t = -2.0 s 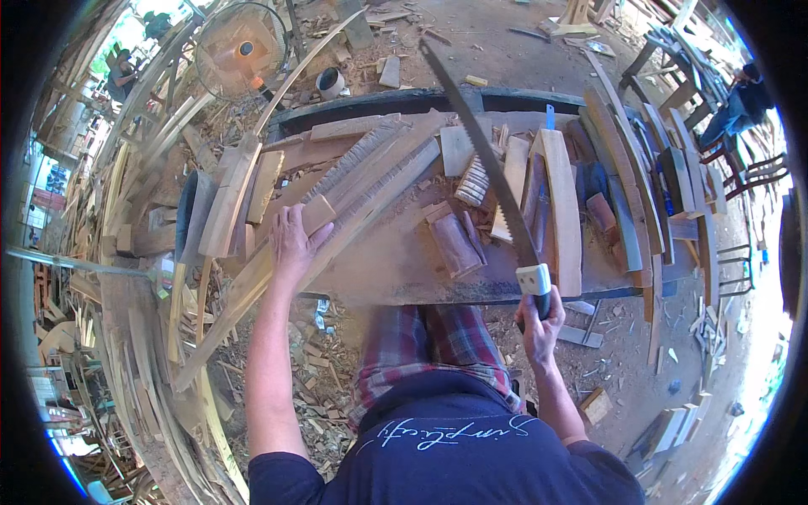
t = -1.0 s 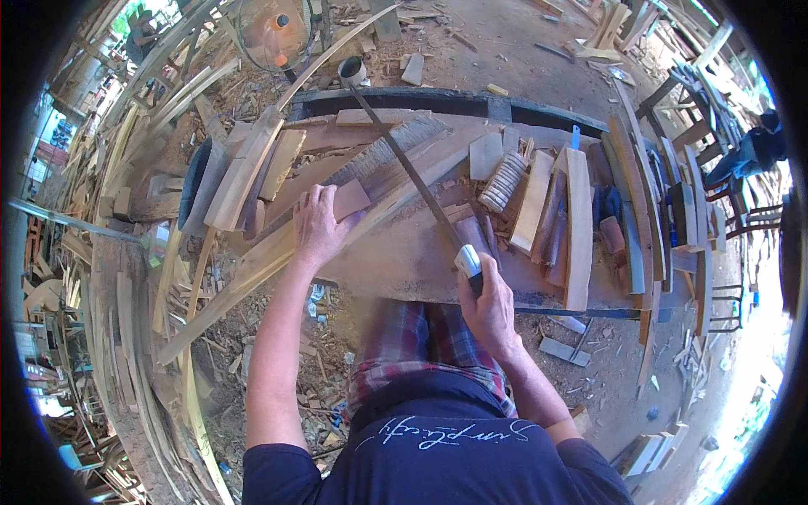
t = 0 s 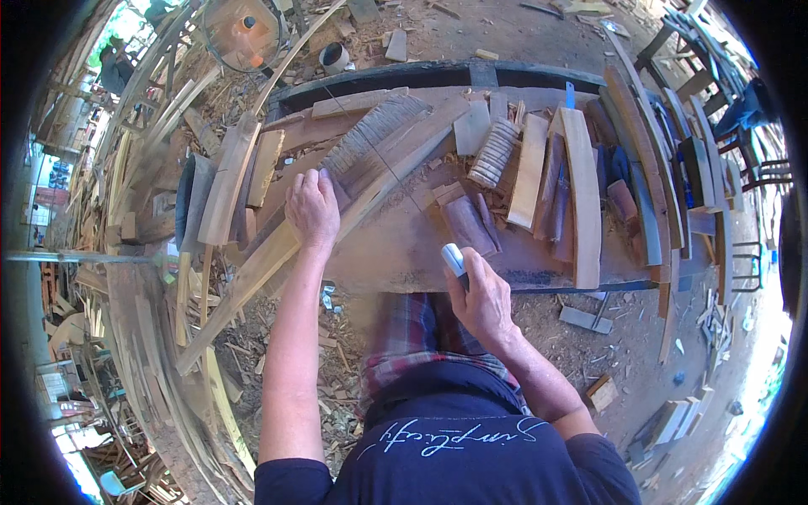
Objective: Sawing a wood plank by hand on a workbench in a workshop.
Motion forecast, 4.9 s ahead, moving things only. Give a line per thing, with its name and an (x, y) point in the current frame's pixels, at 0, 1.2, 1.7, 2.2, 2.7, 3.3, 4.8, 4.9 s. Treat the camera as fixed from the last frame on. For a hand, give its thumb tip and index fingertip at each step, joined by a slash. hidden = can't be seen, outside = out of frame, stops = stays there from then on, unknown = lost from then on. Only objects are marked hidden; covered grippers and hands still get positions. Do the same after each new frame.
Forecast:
hand saw with white and black handle: (404, 189) (350, 205) (371, 223) (386, 237) (394, 249) (361, 216) (336, 188) (364, 225)
right hand: (450, 272)/(462, 255) (404, 294)/(413, 278) (411, 293)/(425, 284) (428, 308)/(437, 297) (432, 313)/(441, 302) (420, 298)/(427, 280) (404, 279)/(409, 261) (423, 305)/(434, 291)

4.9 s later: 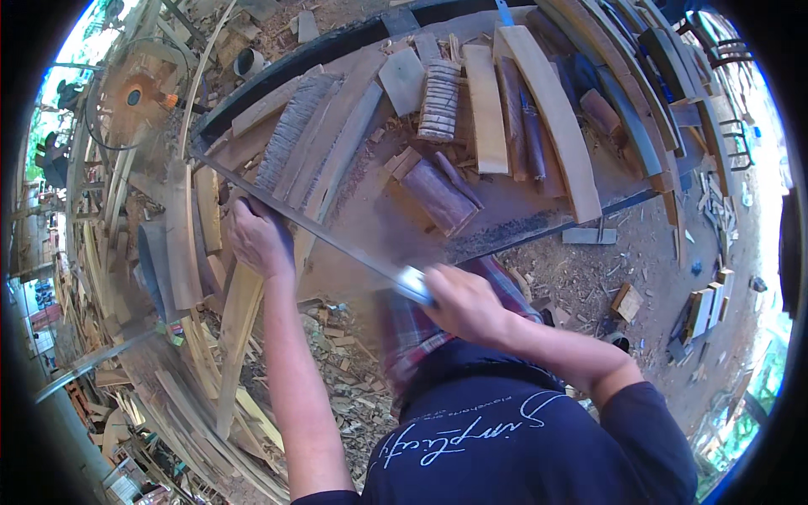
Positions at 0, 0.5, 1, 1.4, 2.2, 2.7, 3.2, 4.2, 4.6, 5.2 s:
hand saw with white and black handle: (322, 235) (345, 246) (342, 245) (349, 237) (481, 162) (558, 160) (591, 134) (610, 131) (533, 134) (384, 164)
short pale wood plank: (247, 278) (248, 273) (248, 274) (246, 276) (237, 287) (283, 251) (342, 164) (554, 113) (565, 116) (565, 116)
long brown wood plank: (271, 218) (271, 218) (271, 218) (271, 218) (271, 218) (271, 218) (271, 218) (271, 218) (271, 218) (266, 249)
left hand: (254, 193)/(251, 208) (254, 193)/(252, 206) (254, 192)/(250, 206) (252, 189)/(250, 200) (272, 254)/(232, 232) (294, 207)/(252, 191) (360, 117)/(308, 88) (530, 81)/(512, 79) (370, 149)/(359, 145) (302, 142)/(288, 145)
right hand: (417, 296)/(423, 279) (445, 311)/(448, 299) (440, 310)/(440, 292) (441, 297)/(445, 280) (565, 298)/(574, 283) (591, 294)/(599, 282) (613, 285)/(621, 274) (623, 271)/(629, 267) (584, 281)/(590, 273) (478, 267)/(488, 254)

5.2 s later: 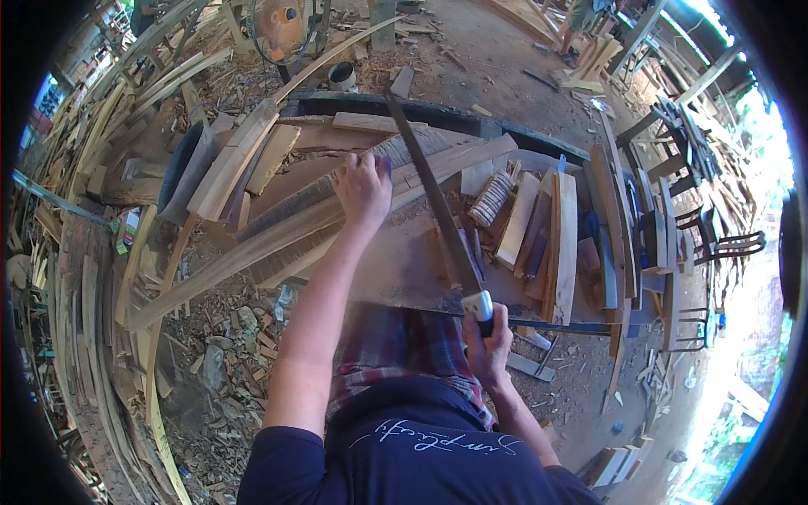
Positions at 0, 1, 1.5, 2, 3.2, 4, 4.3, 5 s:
hand saw with white and black handle: (442, 215) (437, 233) (408, 198) (385, 191) (373, 166) (371, 167) (394, 214) (381, 176)
long brown wood plank: (316, 217) (342, 203) (350, 197) (320, 190) (323, 190) (326, 190) (324, 192) (328, 185)
left hand: (393, 165)/(379, 160) (373, 154)/(366, 164) (370, 158)/(363, 168) (342, 148)/(339, 158) (349, 145)/(343, 158) (349, 148)/(345, 161) (346, 158)/(342, 165) (348, 146)/(338, 157)
right hand: (467, 317)/(477, 311) (463, 306)/(476, 301) (435, 279)/(448, 265) (419, 284)/(430, 269) (408, 255)/(421, 245) (407, 260)/(420, 247) (424, 286)/(436, 275) (413, 257)/(425, 243)

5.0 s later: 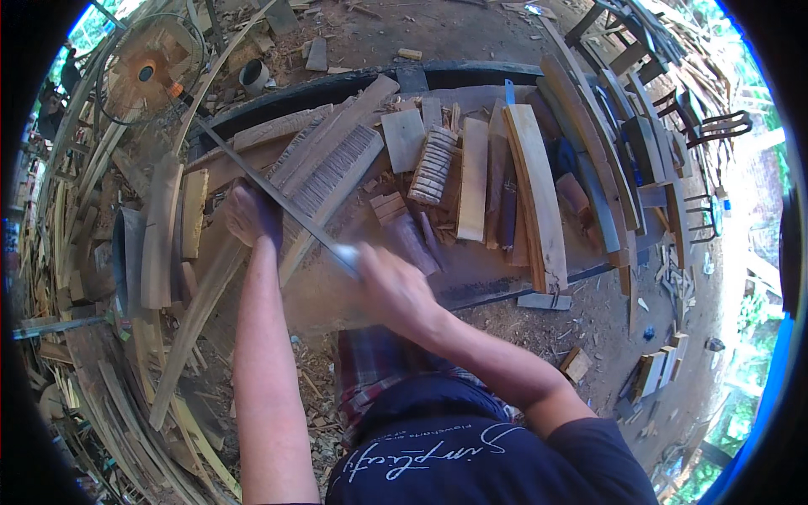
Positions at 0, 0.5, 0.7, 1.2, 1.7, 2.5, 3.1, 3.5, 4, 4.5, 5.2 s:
hand saw with white and black handle: (285, 203) (298, 213) (294, 211) (271, 188) (263, 181) (275, 191) (301, 210) (294, 202) (298, 202) (362, 216) (322, 224)
long brown wood plank: (244, 231) (245, 230) (246, 231) (244, 233) (243, 235) (243, 237) (245, 235) (244, 239) (246, 239) (234, 247) (236, 245)
right hand: (359, 279)/(364, 259) (372, 291)/(378, 274) (364, 284)/(369, 264) (351, 269)/(358, 249) (350, 268)/(359, 253) (339, 265)/(355, 252) (361, 274)/(375, 264) (349, 266)/(365, 253) (362, 270)/(379, 258) (437, 313)/(445, 301) (399, 312)/(412, 300)

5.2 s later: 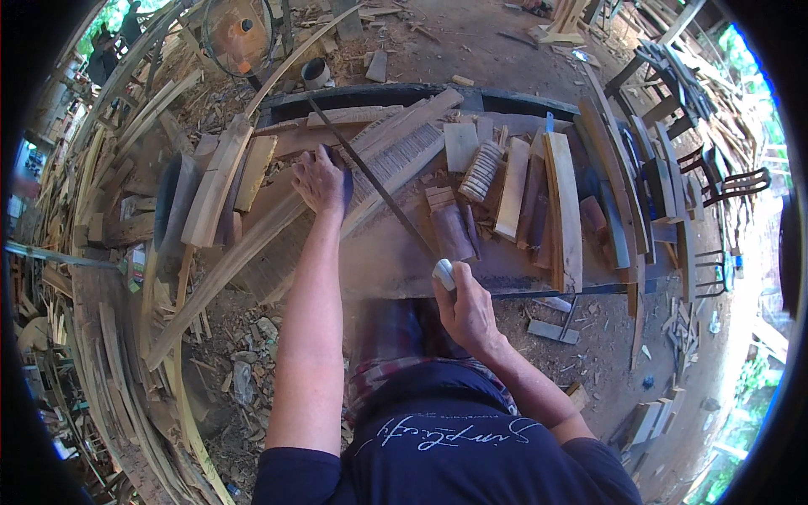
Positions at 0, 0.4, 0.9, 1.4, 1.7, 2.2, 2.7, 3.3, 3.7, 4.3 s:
hand saw with white and black handle: (385, 196) (381, 191) (372, 180) (359, 165) (371, 178) (357, 161) (355, 158) (380, 189) (371, 180) (387, 200)
right hand: (436, 285)/(450, 276) (420, 259)/(435, 249) (418, 268)/(433, 264) (399, 238)/(413, 232) (405, 248)/(422, 245) (402, 243)/(417, 236) (396, 225)/(413, 216) (425, 264)/(438, 256) (414, 251)/(428, 239) (428, 272)/(444, 261)

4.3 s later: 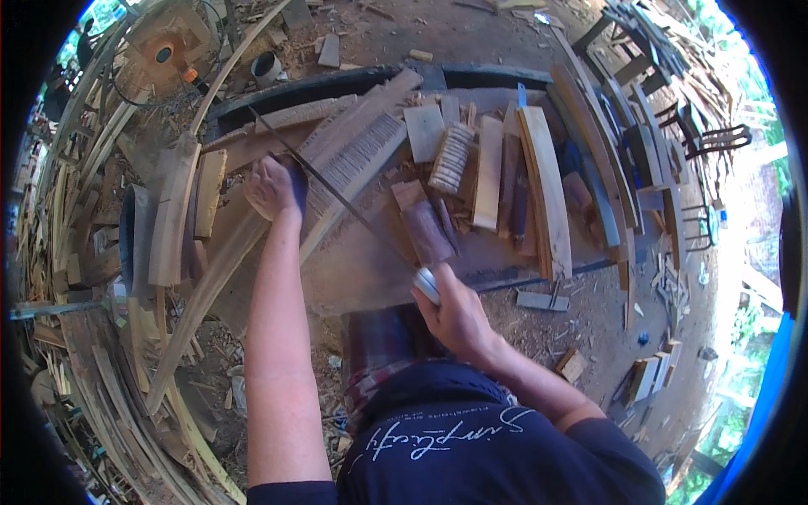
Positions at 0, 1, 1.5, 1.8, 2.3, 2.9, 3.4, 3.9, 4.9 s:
hand saw with white and black handle: (350, 208) (337, 185) (359, 221) (329, 186) (351, 206) (341, 192) (318, 170) (306, 157) (331, 187)
left hand: (268, 160)/(273, 169) (288, 158)/(283, 165) (282, 158)/(279, 171) (281, 157)/(278, 172) (279, 160)/(277, 169) (279, 158)/(274, 169) (277, 160)/(273, 169) (277, 155)/(274, 169) (290, 160)/(283, 169)
right hand: (406, 281)/(421, 266) (387, 261)/(402, 249) (416, 290)/(424, 273) (377, 246)/(389, 231) (405, 271)/(418, 256) (398, 261)/(413, 249) (380, 243)/(397, 229) (362, 226)/(379, 214) (381, 251)/(395, 236)

